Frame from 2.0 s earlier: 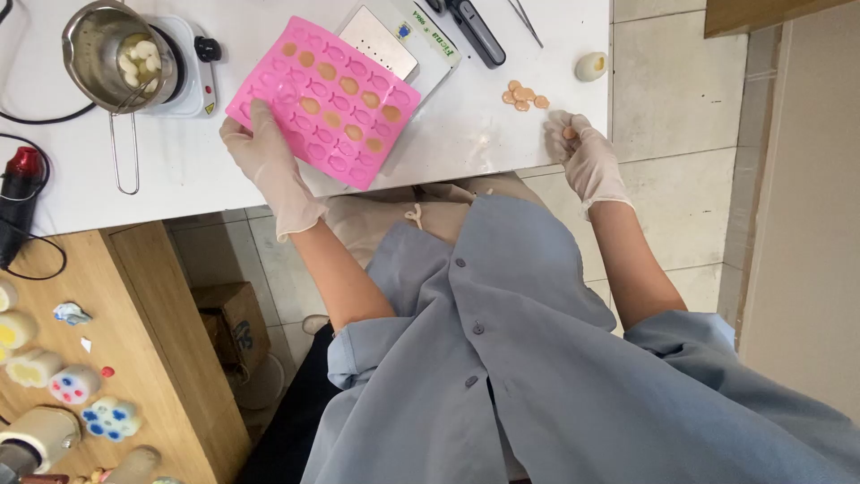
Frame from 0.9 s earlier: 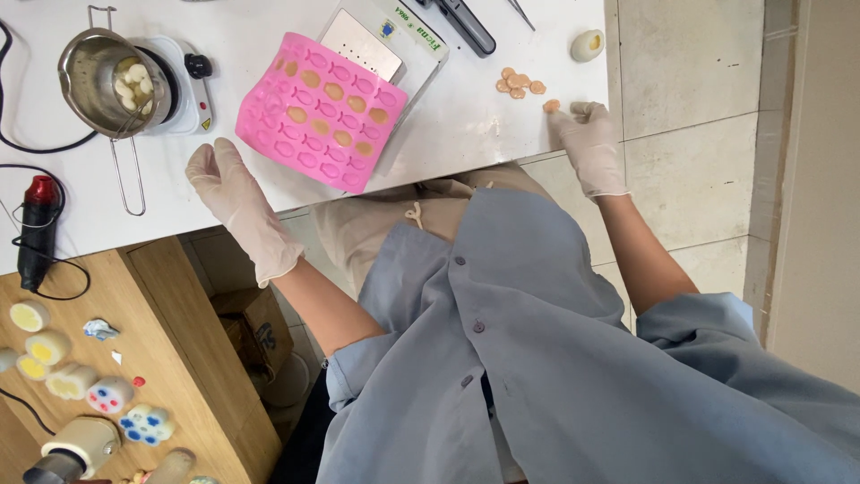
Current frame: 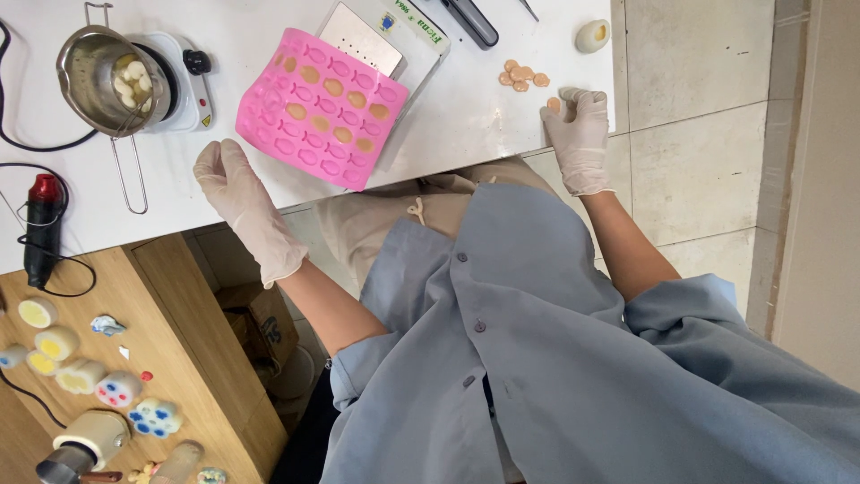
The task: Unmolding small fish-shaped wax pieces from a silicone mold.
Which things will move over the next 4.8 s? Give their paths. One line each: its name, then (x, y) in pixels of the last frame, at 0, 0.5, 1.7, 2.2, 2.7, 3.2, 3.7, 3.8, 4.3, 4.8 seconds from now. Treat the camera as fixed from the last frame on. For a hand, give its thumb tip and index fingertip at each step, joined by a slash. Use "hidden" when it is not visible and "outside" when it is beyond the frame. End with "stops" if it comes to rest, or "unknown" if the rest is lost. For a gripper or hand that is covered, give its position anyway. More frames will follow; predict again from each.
pink silicone mold: (322, 108) (322, 108) (322, 108) (322, 108) (322, 108) (320, 103) (300, 103) (303, 112) (292, 133) (286, 145)
small peach wax fish: (554, 104) (552, 105) (538, 96) (528, 84) stops
small peach wax fish: (296, 110) (296, 110) (296, 110) (296, 110) (296, 110) (302, 98) (299, 113) (303, 118) (300, 135) (297, 154)
small peach wax fish: (320, 122) (320, 122) (320, 122) (320, 122) (320, 122) (321, 112) (317, 128) (322, 130) (319, 143) (316, 158)
left hand: (227, 146)/(218, 143) (228, 148)/(222, 144) (236, 148)/(226, 144) (238, 144)/(229, 141) (276, 169)/(298, 151) (272, 143)/(270, 140) (255, 121)/(238, 109) (261, 131)/(249, 117) (275, 161)/(263, 161) (304, 162)/(262, 175)
right hand: (542, 113)/(563, 96) (544, 111)/(557, 101) (531, 105)/(550, 62) (529, 101)/(549, 55) (539, 55)/(539, 35) (425, 82)/(421, 61) (384, 124)/(371, 110) (342, 139)/(316, 125) (302, 163)/(265, 156) (309, 136)/(288, 128)

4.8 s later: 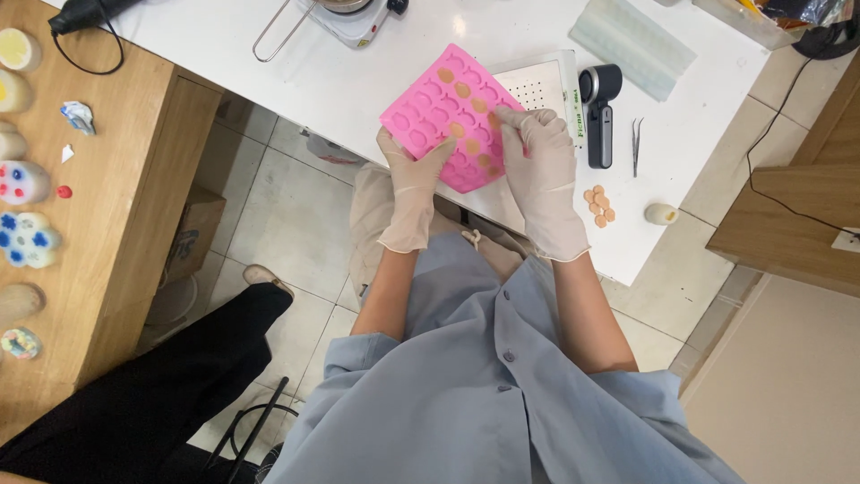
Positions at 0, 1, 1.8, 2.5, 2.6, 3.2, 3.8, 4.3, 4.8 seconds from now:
pink silicone mold: (456, 117) (462, 129) (519, 146) (535, 149) (529, 157) (473, 133) (470, 107) (476, 109) (484, 103)
small peach wax fish: (456, 130) (469, 127) (515, 131) (510, 169) (504, 166) (495, 134) (494, 109) (490, 114) (489, 117)
small peach wax fish: (472, 147) (484, 146) (545, 132) (539, 163) (535, 158) (523, 127) (510, 94) (507, 96) (508, 100)
left hand: (450, 139)/(402, 117) (449, 135)/(446, 115) (442, 151)/(465, 130) (485, 174)/(490, 156) (483, 169)/(488, 152) (475, 145)/(467, 121) (473, 126)/(469, 112) (469, 130)/(473, 114) (471, 133)/(476, 119)
right hand: (505, 133)/(499, 115) (504, 135)/(513, 101) (620, 115)/(582, 101) (645, 131)/(614, 119) (645, 129)/(612, 124) (595, 128)/(603, 116) (517, 138)/(526, 124) (498, 142)/(517, 117) (497, 141)/(516, 116)

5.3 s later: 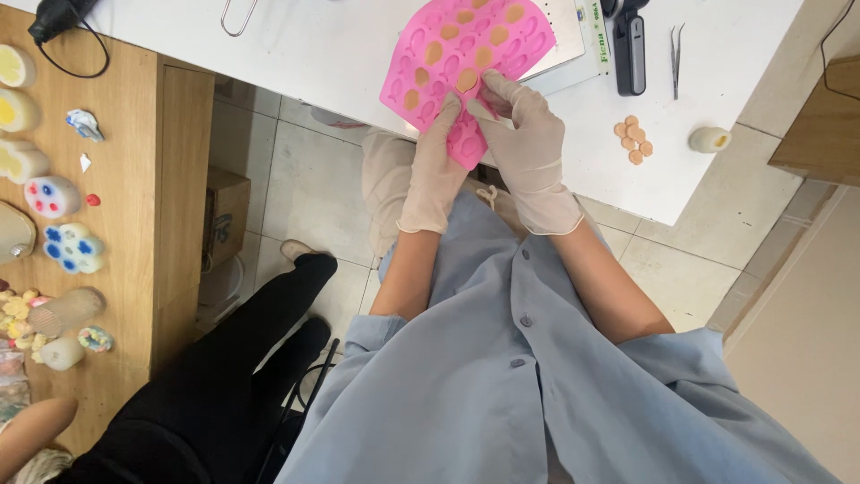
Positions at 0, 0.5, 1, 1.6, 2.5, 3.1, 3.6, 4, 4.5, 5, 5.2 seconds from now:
pink silicone mold: (462, 65) (461, 63) (463, 64) (468, 63) (497, 71) (496, 74) (489, 79) (493, 81) (490, 82) stops
small peach wax fish: (466, 81) (467, 79) (471, 74) (486, 67) (652, 198) (661, 190) (663, 195) (659, 189) (667, 185) (660, 178) (660, 178)
small peach wax fish: (484, 56) (483, 55) (484, 48) (485, 51) (504, 62) (500, 68) (492, 73) stops
left hand: (449, 101)/(459, 86) (450, 101)/(457, 87) (452, 103)/(456, 87) (452, 102)/(458, 86) (476, 111)/(479, 96) (490, 133)/(479, 108) (466, 118)/(467, 102) (472, 118)/(472, 100) (469, 120)/(469, 103) (463, 119)/(471, 103) (465, 119)/(463, 101)
right hand: (475, 107)/(492, 75) (473, 108)/(491, 75) (468, 101)/(487, 60) (488, 77)/(493, 65) (663, 203)/(652, 202) (665, 194)/(657, 196) (653, 207)/(675, 193) (649, 193)/(666, 184) (651, 189)/(668, 182) (658, 196)/(674, 188) (672, 190)/(677, 180)

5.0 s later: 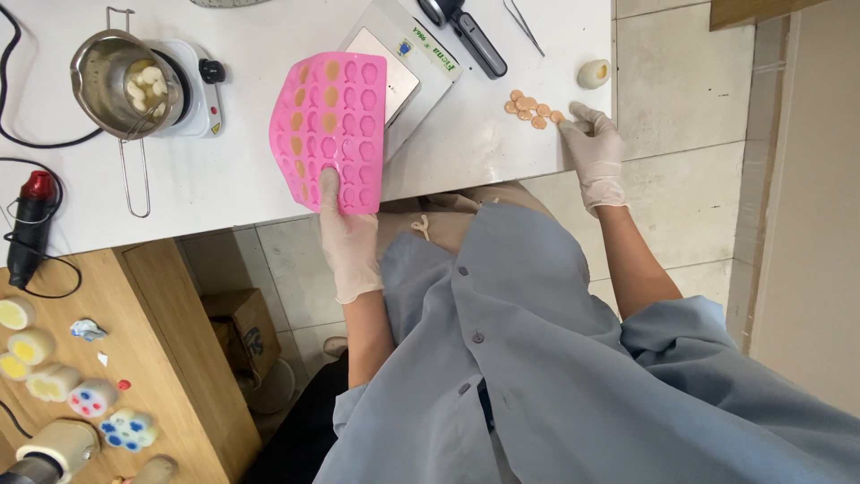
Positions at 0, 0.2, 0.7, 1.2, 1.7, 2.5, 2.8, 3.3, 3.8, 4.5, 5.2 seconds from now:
pink silicone mold: (329, 130) (327, 133) (336, 153) (317, 149) (329, 135) (338, 119) (339, 121) (341, 121) (345, 123) (344, 116) (344, 115)
small peach wax fish: (329, 121) (325, 123) (346, 140) (332, 145) (350, 129) (360, 113) (359, 115) (356, 116) (359, 121) (360, 114) (362, 113)
left hand: (323, 177)/(331, 154) (324, 176)/(325, 156) (337, 194)/(340, 172) (351, 211)/(331, 168) (359, 176)/(345, 154) (367, 145)/(354, 136) (359, 140)/(349, 132) (349, 139)/(341, 128) (351, 142)/(344, 131) (352, 137)/(348, 125) (354, 135)/(352, 123)
right hand: (562, 125)/(575, 108) (568, 114)/(571, 101) (421, 122)/(418, 99) (371, 170)/(354, 159) (380, 159)/(364, 150) (378, 153)/(373, 134) (376, 153)/(370, 135) (376, 149)/(368, 134) (375, 151)/(369, 138) (374, 142)/(370, 117) (358, 138)/(360, 103)

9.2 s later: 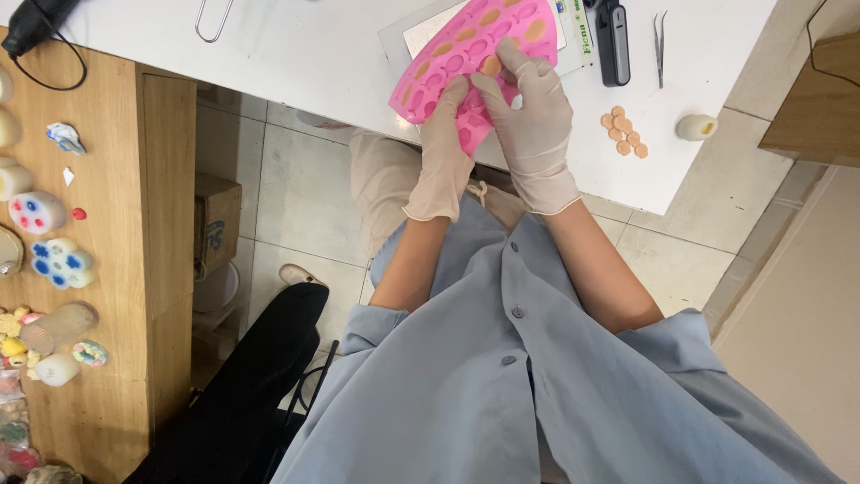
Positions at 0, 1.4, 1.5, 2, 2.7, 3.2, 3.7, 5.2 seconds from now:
pink silicone mold: (474, 58) (474, 57) (474, 58) (474, 63) (497, 66) (494, 66) stops
small peach wax fish: (490, 66) (490, 64) (490, 64) (513, 43) (600, 128) (628, 181) hidden (641, 190)
left hand: (458, 81)/(461, 70) (462, 87)/(461, 74) (463, 88)/(462, 75) (467, 85)/(464, 75) (482, 95)/(470, 72) (481, 105)/(462, 84) (479, 106)/(458, 87) (470, 112)/(454, 93)
right hand: (480, 78)/(504, 45) (479, 75)/(503, 45) (481, 75)/(502, 45) (514, 63)/(517, 45) (620, 131)/(595, 126) (640, 183)/(627, 182) (636, 183)/(633, 185) (652, 189)/(653, 186)

